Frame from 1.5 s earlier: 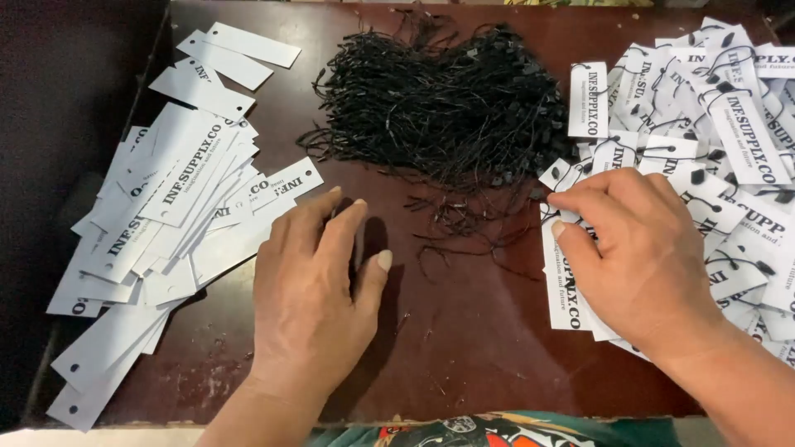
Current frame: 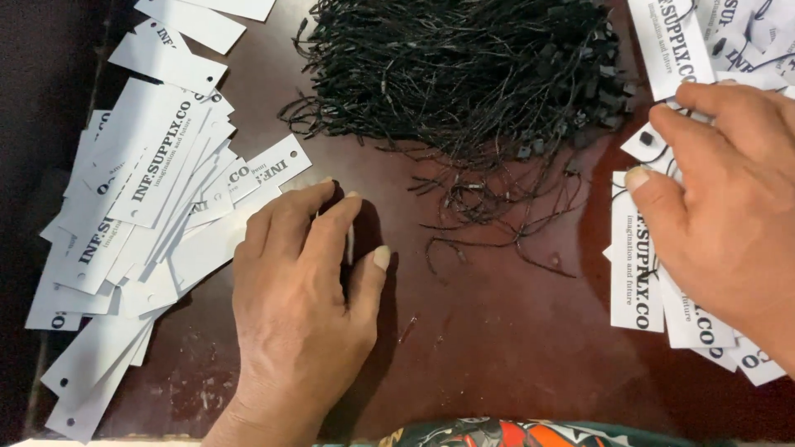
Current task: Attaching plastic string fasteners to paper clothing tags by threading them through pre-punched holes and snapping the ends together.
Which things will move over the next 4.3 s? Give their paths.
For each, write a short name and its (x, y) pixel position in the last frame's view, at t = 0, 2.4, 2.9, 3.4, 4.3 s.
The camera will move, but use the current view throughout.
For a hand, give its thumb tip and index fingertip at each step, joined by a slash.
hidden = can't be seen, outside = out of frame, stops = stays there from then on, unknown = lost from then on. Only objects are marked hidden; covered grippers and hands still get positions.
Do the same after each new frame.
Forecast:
black string fastener: hidden (649, 151) (590, 225) (577, 224) (485, 229)
left hand: (379, 253)/(355, 204) (449, 168)/(452, 178) (562, 223)/(529, 241) (540, 235)/(549, 261) (238, 186)/(196, 148)

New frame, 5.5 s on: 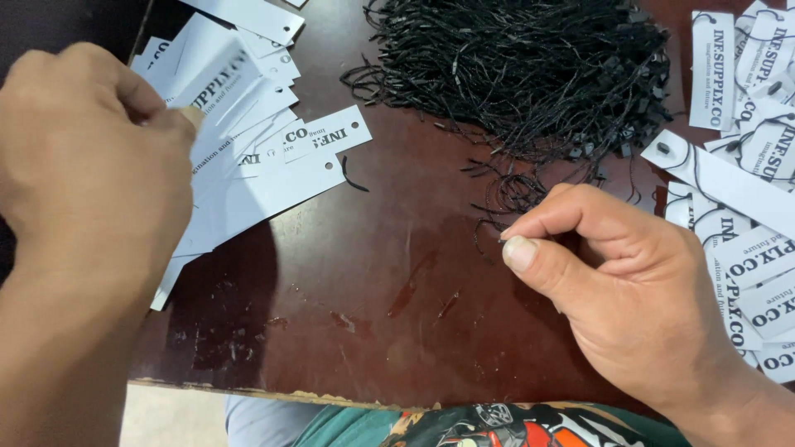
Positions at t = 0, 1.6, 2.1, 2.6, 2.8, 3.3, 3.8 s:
white printed paper tag: (205, 93) (596, 199) (599, 170) (621, 184) (621, 273) (634, 275) (662, 187)
black string fastener: (502, 238) hidden hidden hidden hidden (633, 230) (541, 161)
left hand: (188, 112)/(156, 118) (558, 222)/(584, 161) (553, 199)/(574, 159) (552, 198)/(572, 177) (544, 187)/(560, 175) (586, 174)/(571, 208) (428, 149)/(419, 175)

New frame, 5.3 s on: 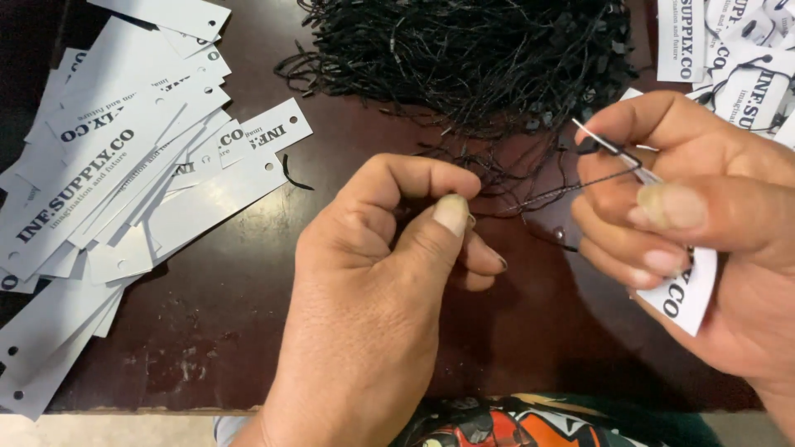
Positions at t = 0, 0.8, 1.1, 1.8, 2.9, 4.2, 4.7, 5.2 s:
white printed paper tag: (671, 236) (612, 196) (567, 248) (623, 233) (738, 86) stops
black string fastener: (584, 184) (599, 144) (529, 185) (620, 154) (752, 63) stops
white printed paper tag: (217, 202) (217, 202) (217, 202) (217, 202) (217, 202) (209, 154) (190, 139) (351, 182)
left hand: (451, 200)/(477, 191) (491, 194)/(498, 207) (516, 200)/(522, 219) (586, 180)/(574, 207) (630, 204)/(670, 147) (204, 154)/(178, 130) (236, 144)/(189, 104) (366, 211)/(344, 136)
right hand: (651, 199)/(585, 139) (637, 144)/(560, 146) (558, 182)/(550, 165) (623, 197)/(619, 159) (777, 192)/(768, 157) (645, 142)/(635, 123) (581, 139)/(570, 125) (571, 152)/(588, 159)

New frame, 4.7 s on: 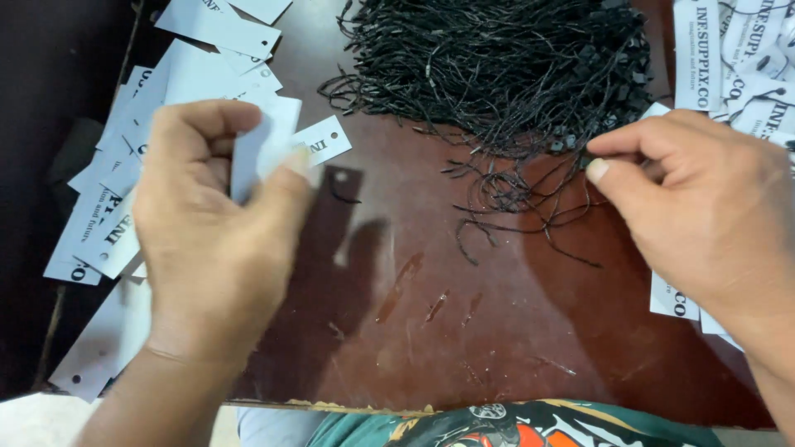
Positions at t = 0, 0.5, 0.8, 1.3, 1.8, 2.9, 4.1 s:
white printed paper tag: (261, 151) (403, 195) (429, 180) (394, 207) hidden hidden (376, 212)
black string fastener: (584, 168) (583, 175) (616, 175) (629, 168) (656, 150) (503, 232) (492, 230)
left hand: (294, 157)/(255, 120) (408, 222)/(392, 152) (444, 193)/(443, 201) (641, 253)/(642, 130) (513, 140)/(528, 143) (486, 202)/(453, 187) (357, 262)/(329, 216)
right hand: (607, 160)/(596, 147) (596, 173)/(613, 179) (644, 139)/(660, 126) (655, 147)/(669, 110) outside (519, 238)/(518, 247) (508, 237)/(509, 249)

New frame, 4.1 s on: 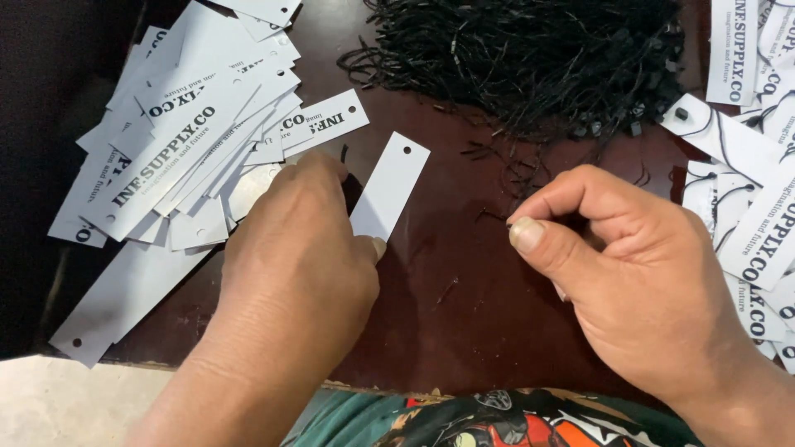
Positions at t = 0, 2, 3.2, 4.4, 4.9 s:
white printed paper tag: (385, 196) (564, 192) (585, 250) (751, 174) (714, 214)
black string fastener: (503, 221) hidden (594, 201) (547, 164) (581, 217)
left hand: (364, 246)/(337, 198) (550, 234)/(579, 146) (584, 159)/(556, 193) (382, 192)/(386, 216) (420, 228)/(438, 243)

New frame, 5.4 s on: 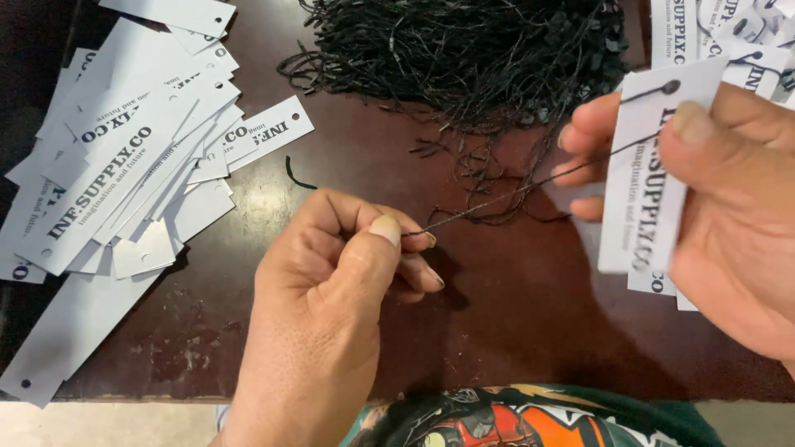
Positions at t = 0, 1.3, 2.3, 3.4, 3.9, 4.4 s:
white printed paper tag: (652, 171) (631, 226) (523, 287) (614, 289) (613, 293) (600, 251)
black string fastener: (540, 184) (560, 179) (593, 217) (666, 266) (673, 201) (642, 172)
left hand: (379, 221)/(402, 243) (442, 232)/(462, 255) (501, 258)/(500, 290) (510, 257)/(517, 285) (555, 217)/(557, 244) (565, 204)/(561, 226)
right hand: (677, 115)/(594, 118) (619, 197)/(611, 150) (508, 277)/(481, 240) (656, 310)/(585, 290) (579, 262)/(584, 274) (597, 230)/(612, 204)

